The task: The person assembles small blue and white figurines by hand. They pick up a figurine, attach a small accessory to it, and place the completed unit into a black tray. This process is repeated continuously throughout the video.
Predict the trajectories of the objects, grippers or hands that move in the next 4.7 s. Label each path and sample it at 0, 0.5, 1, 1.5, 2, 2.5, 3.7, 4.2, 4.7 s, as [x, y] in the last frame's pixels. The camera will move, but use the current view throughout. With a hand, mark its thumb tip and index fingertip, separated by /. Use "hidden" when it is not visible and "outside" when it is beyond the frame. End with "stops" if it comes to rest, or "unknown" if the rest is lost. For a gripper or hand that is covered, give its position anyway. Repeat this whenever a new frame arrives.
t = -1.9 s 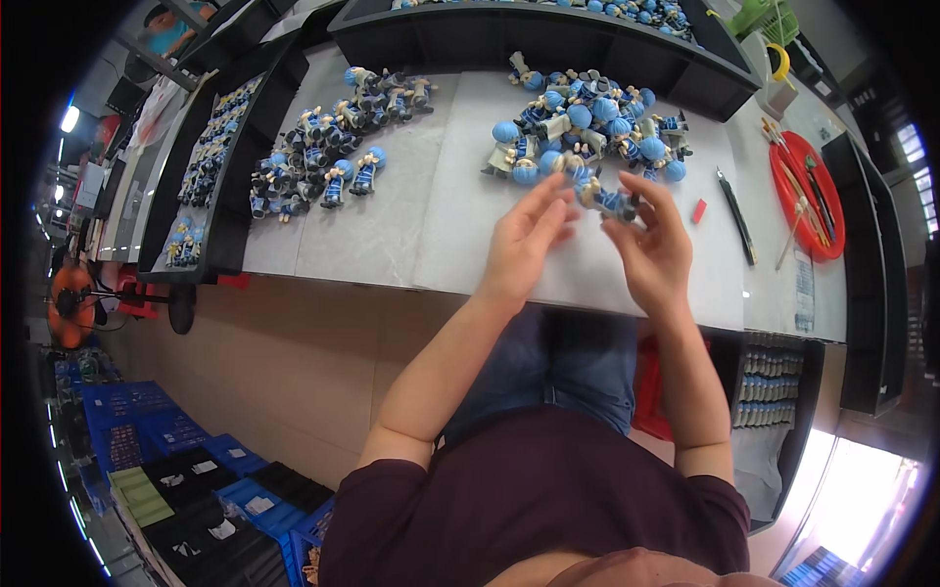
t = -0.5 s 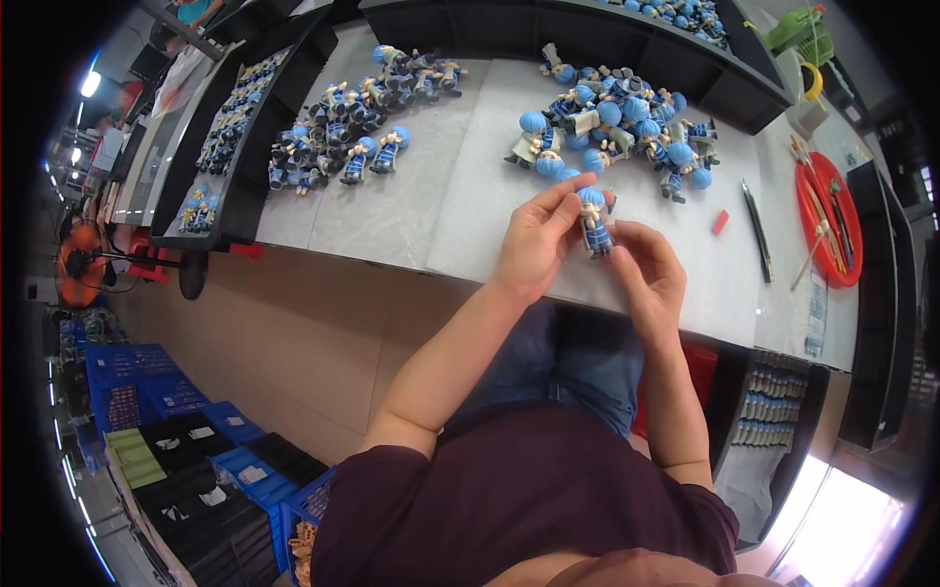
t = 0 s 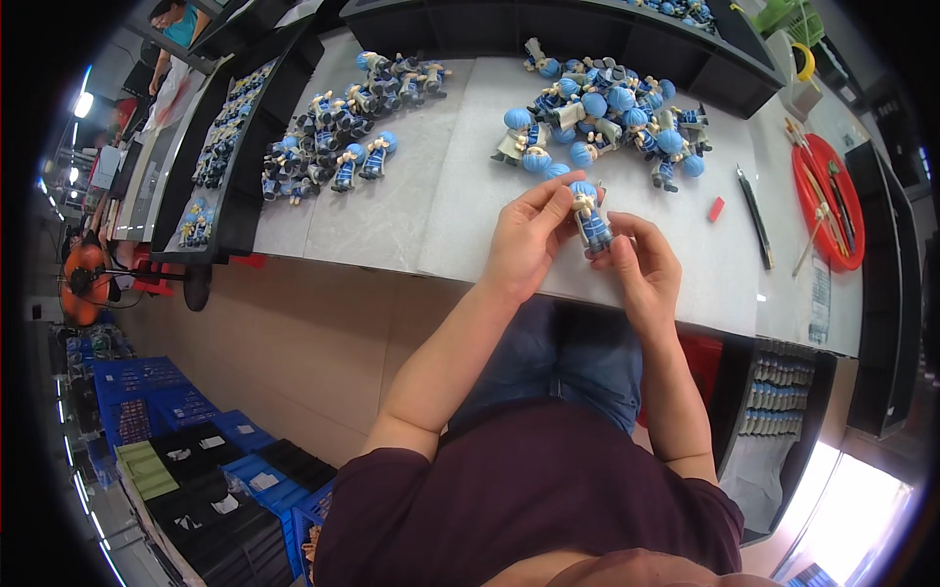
left hand: [561, 186]/[582, 176] [561, 191]/[577, 171] [578, 208]/[580, 166] [598, 232]/[588, 174] [598, 232]/[588, 183] [604, 234]/[592, 187] [562, 194]/[574, 170] [562, 193]/[573, 167] [573, 204]/[576, 171]
right hand: [614, 241]/[610, 215] [614, 236]/[607, 211] [606, 240]/[599, 217] [604, 244]/[597, 222] [603, 249]/[596, 226] [603, 250]/[597, 227] [605, 242]/[602, 215] [605, 243]/[605, 212] [599, 253]/[628, 211]

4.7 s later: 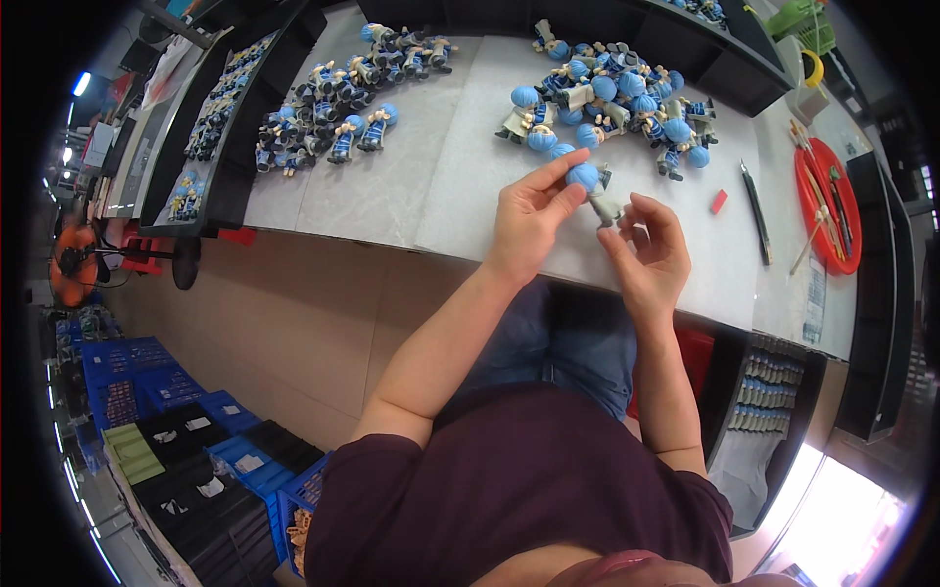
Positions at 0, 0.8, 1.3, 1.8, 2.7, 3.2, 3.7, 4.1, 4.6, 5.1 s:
left hand: [577, 185]/[582, 152] [570, 184]/[579, 139] [574, 172]/[591, 156] [575, 179]/[592, 158] [563, 168]/[590, 154] [561, 167]/[589, 154] [559, 164]/[588, 160] [571, 171]/[591, 161] stops
right hand: [601, 236]/[633, 195] [602, 228]/[625, 191] [642, 211]/[618, 198] [603, 233]/[610, 202] [593, 233]/[607, 203] [587, 241]/[613, 201] [586, 242]/[614, 198] [590, 236]/[611, 203] [583, 240]/[606, 207] [579, 243]/[603, 210]

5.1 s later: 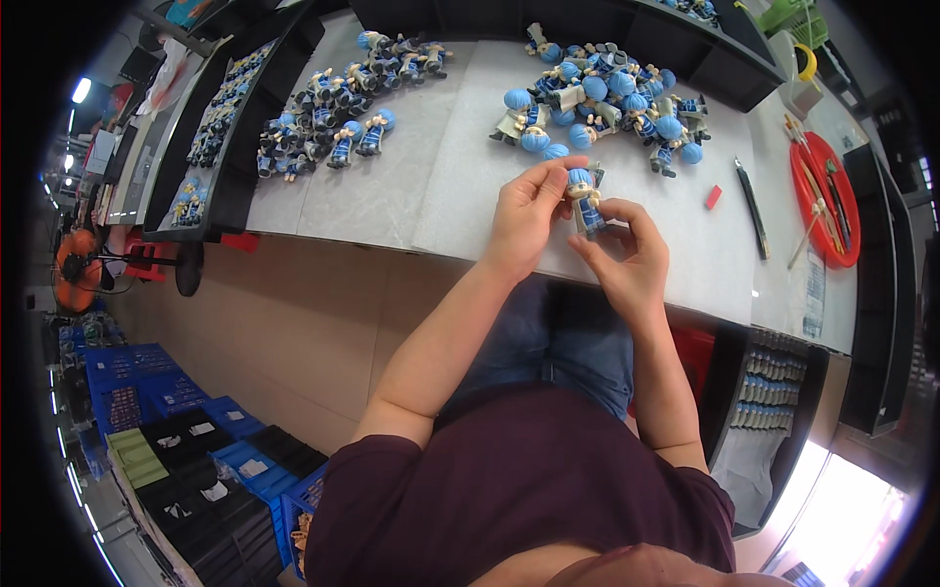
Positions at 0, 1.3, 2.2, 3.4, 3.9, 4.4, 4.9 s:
blue-haired figurine: [586, 201] [715, 451] [705, 439] stops
blue-haired figurine: [664, 156] hidden hidden [646, 183] [583, 200] [584, 201] [574, 204]
left hand: [562, 167]/[586, 160] [576, 204]/[573, 189] [577, 214]/[579, 200] [580, 193]/[592, 176] [566, 175]/[583, 159] [564, 175]/[583, 160] [554, 172]/[577, 160]
right hand: [577, 239]/[600, 206] [713, 463]/[713, 460] [700, 455]/[705, 449] [649, 215]/[668, 202] [578, 242]/[602, 212] [582, 242]/[602, 212] [589, 241]/[600, 218]

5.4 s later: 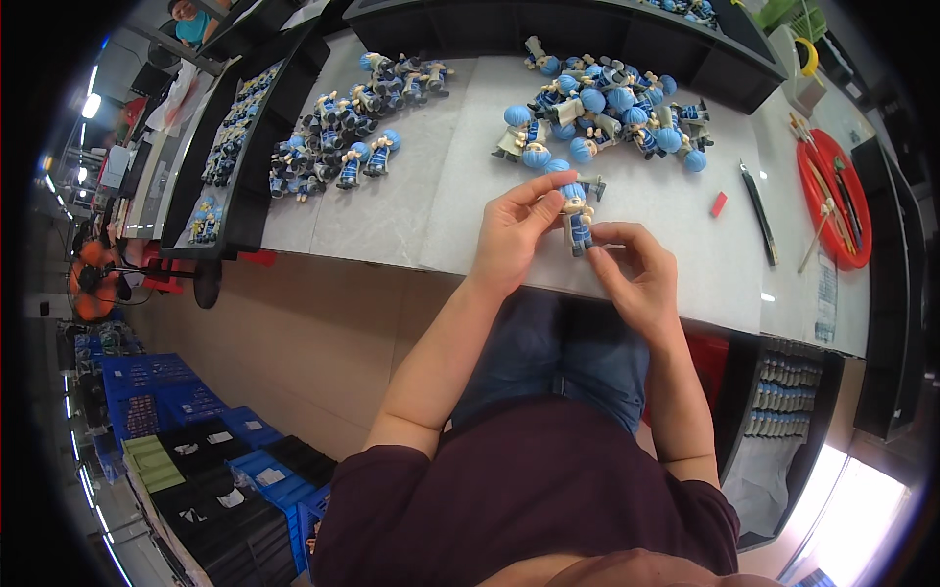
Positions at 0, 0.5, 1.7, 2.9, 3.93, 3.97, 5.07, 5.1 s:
blue-haired figurine: [577, 219] [578, 216] [586, 212] [748, 458] hidden hidden hidden hidden
blue-haired figurine: [580, 181] [580, 181] [580, 181] [580, 181] [580, 181] [580, 181] [588, 221] [588, 221]
left hand: [556, 194]/[569, 173] [557, 192]/[569, 173] [563, 208]/[567, 164] [515, 192]/[527, 169] [563, 219]/[572, 197] [565, 220]/[574, 198] [571, 219]/[588, 191] [574, 224]/[592, 195]
right hand: [595, 250]/[598, 230] [599, 248]/[600, 229] [608, 241]/[621, 206] [744, 463]/[752, 460] [774, 372]/[782, 362] [767, 353]/[776, 341] [603, 226]/[604, 209] [608, 223]/[608, 207]

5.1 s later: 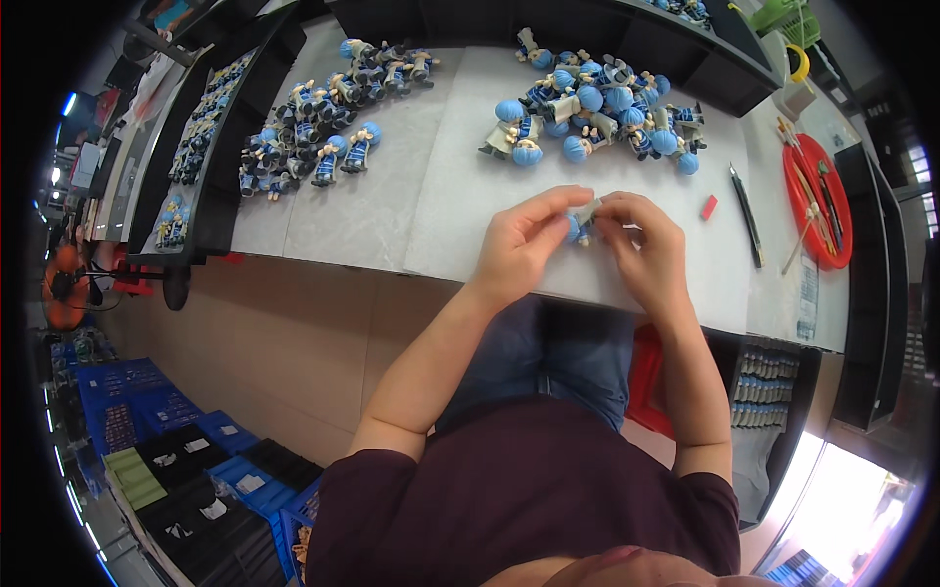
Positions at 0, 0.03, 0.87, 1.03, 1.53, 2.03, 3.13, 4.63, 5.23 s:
blue-haired figurine: [583, 223] [583, 224] [569, 217] [569, 220] [572, 222] [575, 222] [415, 171] [372, 143] [372, 143]
blue-haired figurine: [529, 139] [529, 139] [529, 139] [529, 139] [529, 139] [529, 139] [529, 139] [558, 176] [584, 209]
left hand: [565, 221]/[583, 192] [568, 226]/[587, 196] [546, 183]/[566, 172] [546, 185]/[566, 173] [550, 190]/[569, 176] [551, 193]/[566, 178] [415, 163]/[400, 137] [523, 214]/[524, 180] [554, 189]/[574, 178]
right hand: [597, 228]/[599, 211] [602, 225]/[603, 209] [583, 251]/[587, 227] [580, 253]/[586, 227] [585, 253]/[590, 225] [586, 254]/[595, 222] [596, 257]/[614, 213] [560, 198]/[581, 162] [593, 235]/[607, 201]

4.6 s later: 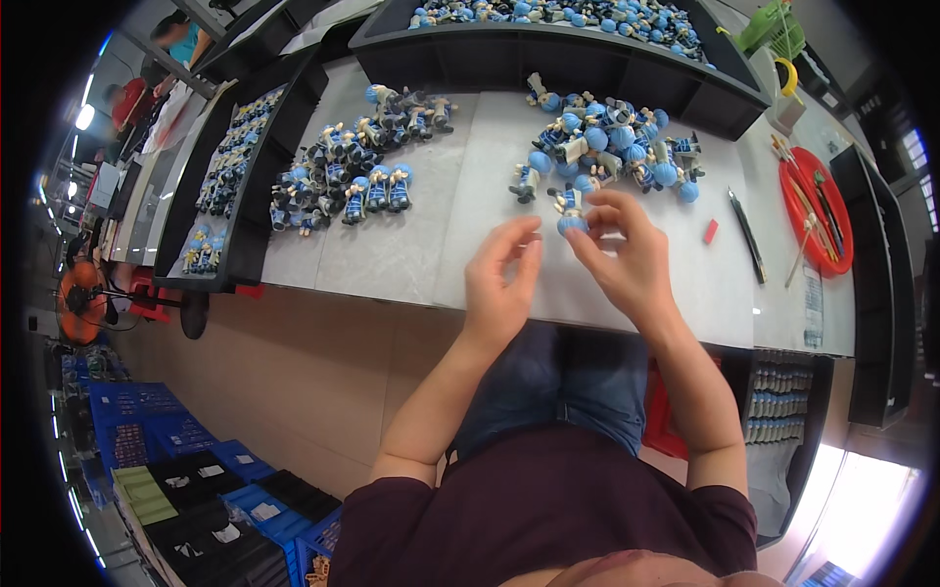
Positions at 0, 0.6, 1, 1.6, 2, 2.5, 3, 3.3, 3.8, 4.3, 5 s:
blue-haired figurine: [568, 213] [593, 242] [586, 245] [587, 247] [587, 247] [587, 246] [586, 251] [587, 248] [587, 241] [502, 188] hidden
left hand: [539, 249]/[538, 218] [565, 225]/[582, 214] [563, 226]/[574, 211] [564, 226]/[579, 212] [569, 228]/[579, 209] [567, 228]/[580, 210] [563, 230]/[580, 212] [565, 229]/[578, 211] [566, 226]/[576, 206] [514, 203]/[496, 161] [468, 176]/[450, 146]
right hand: [571, 233]/[588, 199] [602, 265]/[613, 233] [592, 274]/[604, 238] [587, 280]/[603, 237] [583, 284]/[602, 237] [583, 285]/[601, 237] [586, 288]/[607, 239] [592, 281]/[606, 239] stops

